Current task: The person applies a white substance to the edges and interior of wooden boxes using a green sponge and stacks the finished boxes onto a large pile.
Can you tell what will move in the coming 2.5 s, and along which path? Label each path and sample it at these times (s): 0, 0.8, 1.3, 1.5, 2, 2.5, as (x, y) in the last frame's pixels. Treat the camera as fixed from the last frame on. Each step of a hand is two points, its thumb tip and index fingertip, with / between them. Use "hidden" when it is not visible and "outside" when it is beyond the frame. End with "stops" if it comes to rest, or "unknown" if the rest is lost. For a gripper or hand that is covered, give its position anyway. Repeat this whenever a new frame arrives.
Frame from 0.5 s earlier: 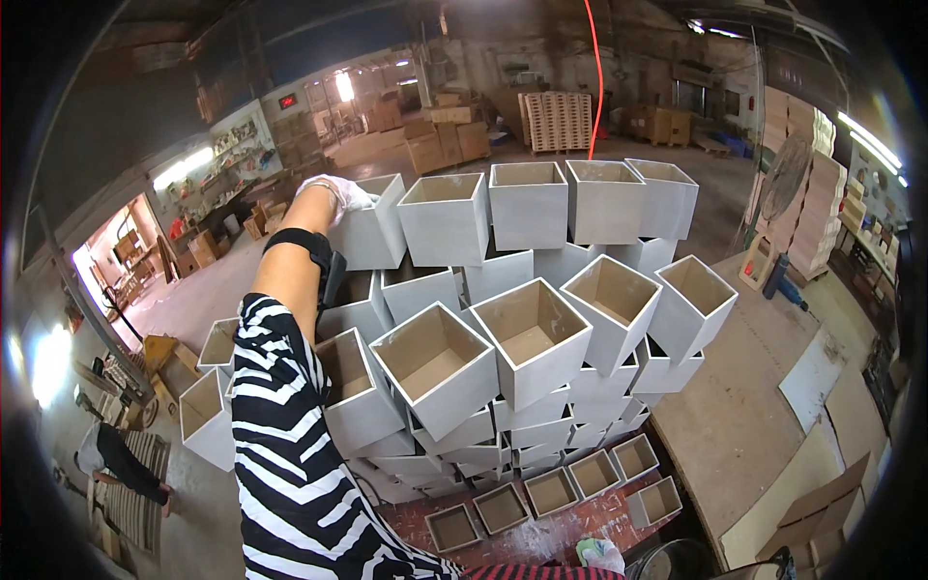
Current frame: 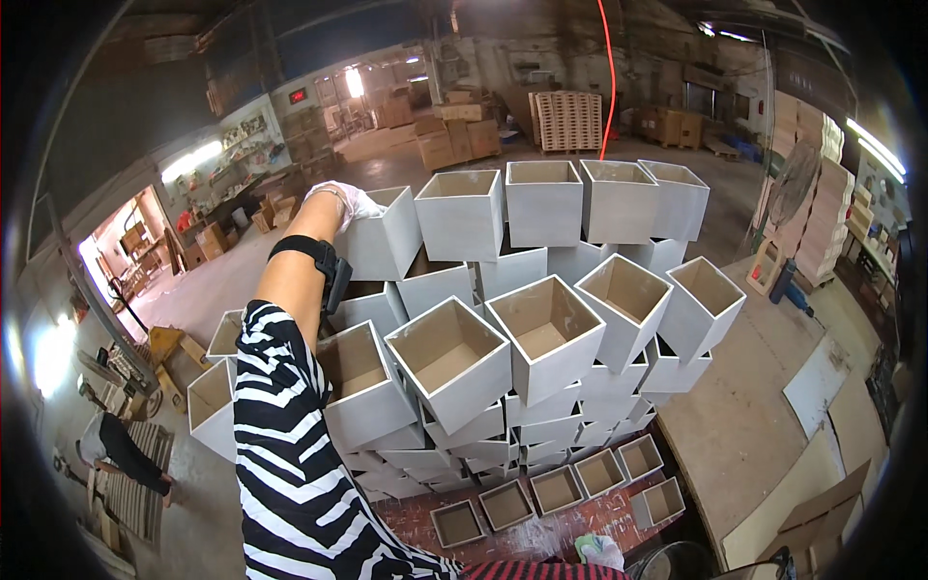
pair of white wooden boxes: (487, 513) (487, 513) (485, 517) (476, 541) (178, 344) (285, 266)
green sponge: hidden (621, 561) (624, 579) (616, 559) (561, 544) (558, 559)
left hand: (387, 217)/(367, 222) (498, 498)/(504, 492) (481, 537)/(480, 529) (469, 545)/(463, 545) (149, 357)/(150, 358) (261, 258)/(255, 246)

